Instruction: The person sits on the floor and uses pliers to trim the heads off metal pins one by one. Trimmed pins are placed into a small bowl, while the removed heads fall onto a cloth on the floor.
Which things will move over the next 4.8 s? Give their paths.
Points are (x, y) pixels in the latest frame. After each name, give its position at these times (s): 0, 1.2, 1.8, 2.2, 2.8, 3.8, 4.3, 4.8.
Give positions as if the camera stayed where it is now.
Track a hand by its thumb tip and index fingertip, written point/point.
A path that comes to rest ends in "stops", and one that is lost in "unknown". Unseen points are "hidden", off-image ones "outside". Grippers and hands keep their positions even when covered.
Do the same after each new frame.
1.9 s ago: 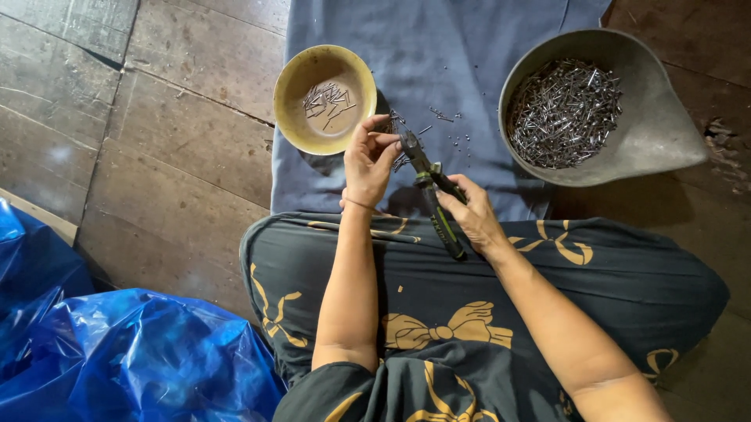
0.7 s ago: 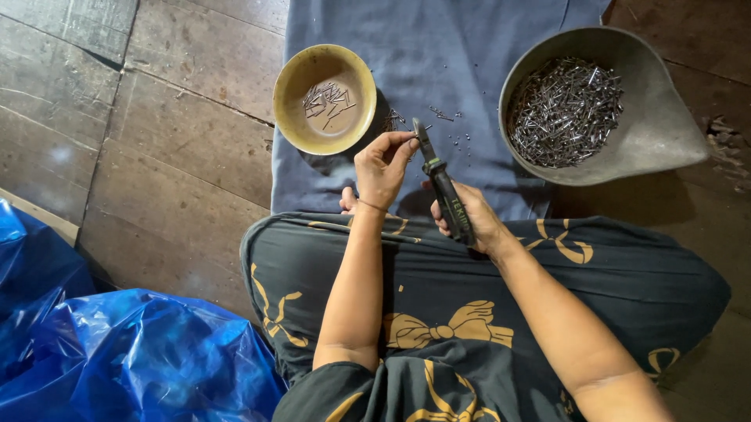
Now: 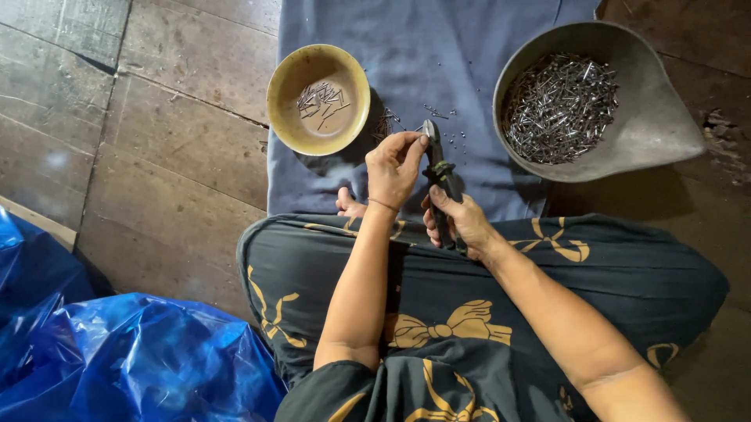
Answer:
black and green cutting pliers: (442, 183) (459, 173) (457, 170) (438, 181) (441, 176) (439, 179) (445, 179) (454, 180)
left hand: (424, 138)/(425, 138) (388, 147)/(388, 146) (394, 143)/(391, 130) (397, 135)/(396, 128) (416, 135)/(414, 129) (420, 138)/(416, 132) (428, 134)/(424, 133) (438, 131)/(438, 134)
right hand: (431, 186)/(423, 204) (440, 185)/(446, 196) (469, 164)/(441, 182) (446, 192)/(436, 183) (456, 167)/(433, 188) (465, 164)/(416, 183) (430, 184)/(427, 204) (434, 197)/(438, 211)

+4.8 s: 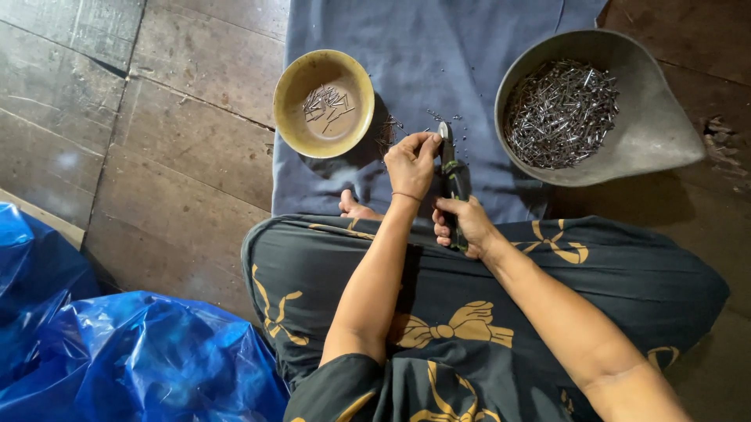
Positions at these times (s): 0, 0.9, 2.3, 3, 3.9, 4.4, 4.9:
black and green cutting pliers: (453, 183) (444, 177) (457, 175) (446, 175) (434, 179) (440, 179) (441, 178)
left hand: (438, 135)/(438, 138) (422, 133)/(423, 130) (358, 117)/(361, 121) (395, 164)/(394, 164) (399, 143)/(390, 119) (395, 138)/(397, 123) (417, 140)/(415, 133)
right hand: (434, 200)/(437, 214) (449, 181)/(430, 184) (437, 189)/(440, 198) (452, 180)/(445, 180) (432, 191)/(446, 177) (450, 174)/(430, 187) (455, 172)/(427, 188)

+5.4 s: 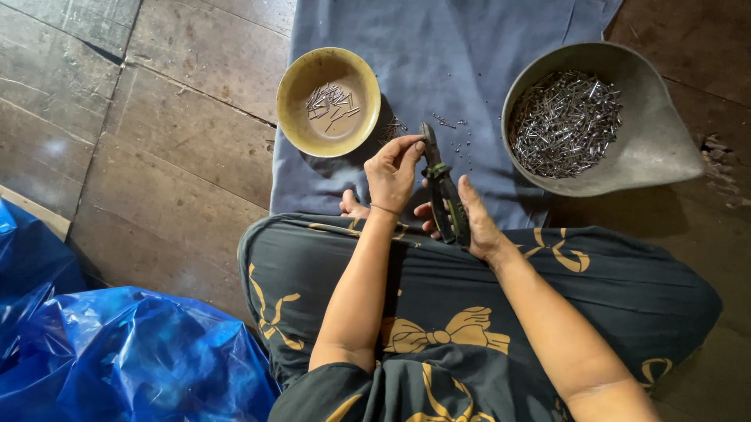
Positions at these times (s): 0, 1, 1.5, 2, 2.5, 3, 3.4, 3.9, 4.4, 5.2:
black and green cutting pliers: (440, 184) (446, 181) (446, 178) (446, 180) (454, 183) (436, 185) (424, 200) (444, 207) stops
black and green cutting pliers: hidden hidden hidden hidden hidden hidden hidden hidden (673, 142) (726, 127)
left hand: (422, 143)/(422, 138) (424, 137)/(426, 137) (426, 137)/(428, 133) (429, 138)/(429, 137) (440, 139)/(440, 139) (338, 113)/(323, 109) (510, 146)/(496, 110) (419, 222)/(443, 189) stops
right hand: (464, 175)/(423, 187) (447, 193)/(431, 195) (451, 185)/(429, 187) (468, 171)/(423, 187) (437, 193)/(436, 207) (429, 206)/(449, 190) (444, 214)/(460, 191) (657, 133)/(652, 143) (671, 179)/(683, 172) (718, 138)/outside

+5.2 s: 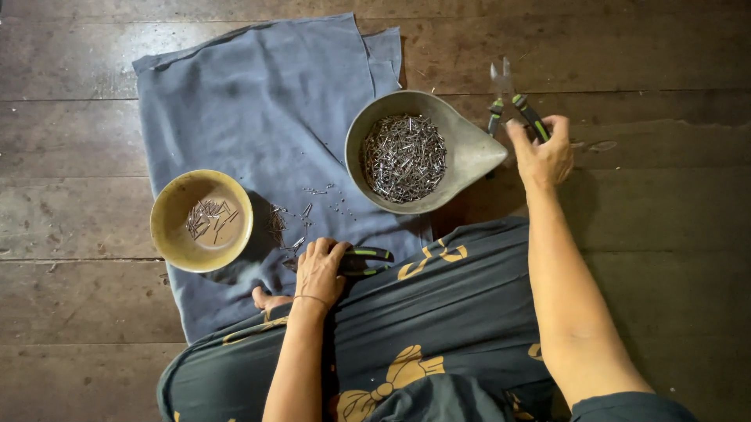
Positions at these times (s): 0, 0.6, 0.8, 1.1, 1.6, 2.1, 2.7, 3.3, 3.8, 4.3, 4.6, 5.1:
black and green cutting pliers: (352, 259) (340, 242) (353, 237) (453, 220) (512, 203) (497, 206) (477, 209) stops
black and green cutting pliers: (512, 114) (536, 115) (555, 119) (557, 109) (614, 111) (441, 158) (316, 239) (331, 229) (351, 217) (342, 228) (333, 240) (329, 255)
left hand: (339, 281)/(345, 248) (349, 262)/(332, 229) (360, 252)/(347, 213) (446, 245)/(452, 197) (500, 213)/(503, 199) (354, 234)/(353, 210) (319, 254)/(308, 236) (324, 245)/(316, 229) (294, 250)/(292, 250) (301, 242)/(297, 240) (286, 240)/(279, 225) (281, 238)/(281, 231)
right hand: (511, 123)/(541, 124) (551, 129)/(548, 137) (571, 134)/(575, 140) (574, 124)/(569, 127) (635, 130)/(625, 138) (459, 171)/(469, 163) (328, 256)/(339, 226) (321, 268)/(320, 254) (363, 231)/(347, 220) (349, 233)/(343, 224) (339, 246)/(333, 236) (340, 264)/(332, 248)

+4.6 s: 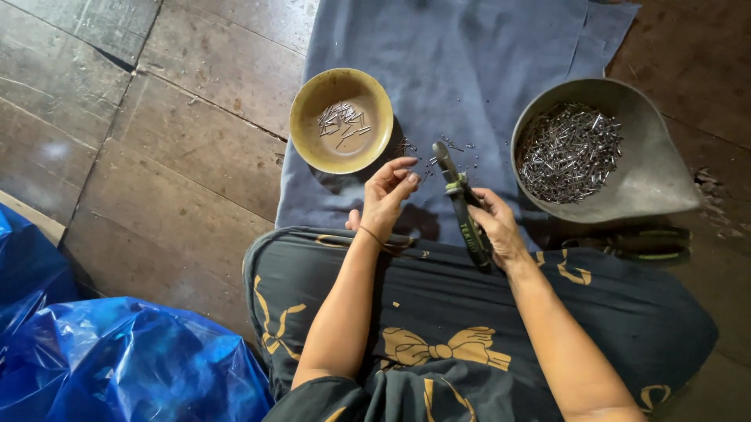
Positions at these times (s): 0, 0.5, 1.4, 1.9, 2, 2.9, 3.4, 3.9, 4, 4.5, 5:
black and green cutting pliers: (460, 199) (446, 211) (449, 206) (452, 205) (452, 204) (453, 209) (451, 204) (459, 207) (462, 206) (472, 192) (466, 190)
left hand: (416, 177)/(414, 160) (412, 173)/(412, 166) (433, 174)/(429, 168) (438, 169)/(436, 167) (440, 169)/(438, 166) (432, 175)/(432, 170) (437, 171)/(432, 166) (446, 170)/(445, 168) (451, 168)/(450, 167) (384, 148)/(374, 140) (424, 176)/(420, 172)
right hand: (464, 208)/(460, 195) (453, 225)/(452, 206) (438, 217)/(434, 228) (433, 218)/(440, 244) (433, 217)/(440, 245) (459, 219)/(460, 199) (458, 204)/(434, 211) (440, 222)/(441, 230) (446, 225)/(445, 227) (455, 204)/(461, 209) (454, 200)/(465, 205)

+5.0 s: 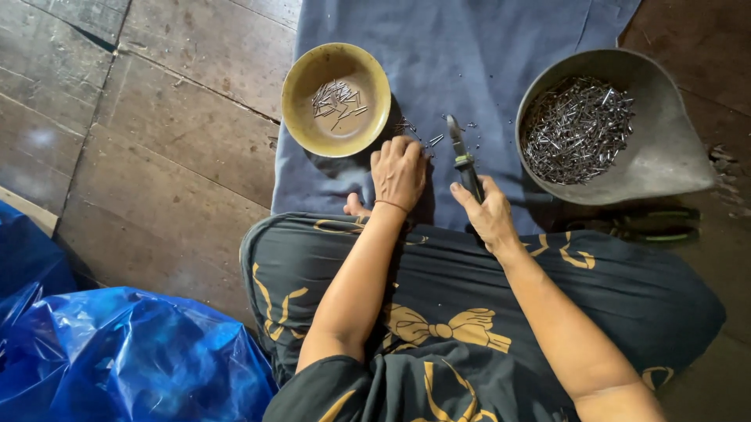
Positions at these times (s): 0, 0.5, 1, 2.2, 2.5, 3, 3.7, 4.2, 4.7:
black and green cutting pliers: (467, 172) (476, 171) (465, 179) (466, 182) (459, 184) (455, 186) (454, 188) (471, 175) (456, 184)
left hand: (423, 158)/(419, 154) (418, 150)/(415, 154) (419, 148)/(414, 136) (428, 150)/(431, 140) (435, 149)/(433, 140) (437, 149)/(436, 145) (430, 138)/(432, 141) (420, 151)/(423, 152) (413, 143)/(416, 136)
right hand: (454, 183)/(466, 188) (486, 184)/(474, 181) (472, 191)/(468, 186) (477, 177)/(451, 188) (474, 178)/(445, 193) (440, 193)/(437, 213) (435, 203)/(441, 217) (452, 183)/(452, 208) (466, 196)/(457, 185)

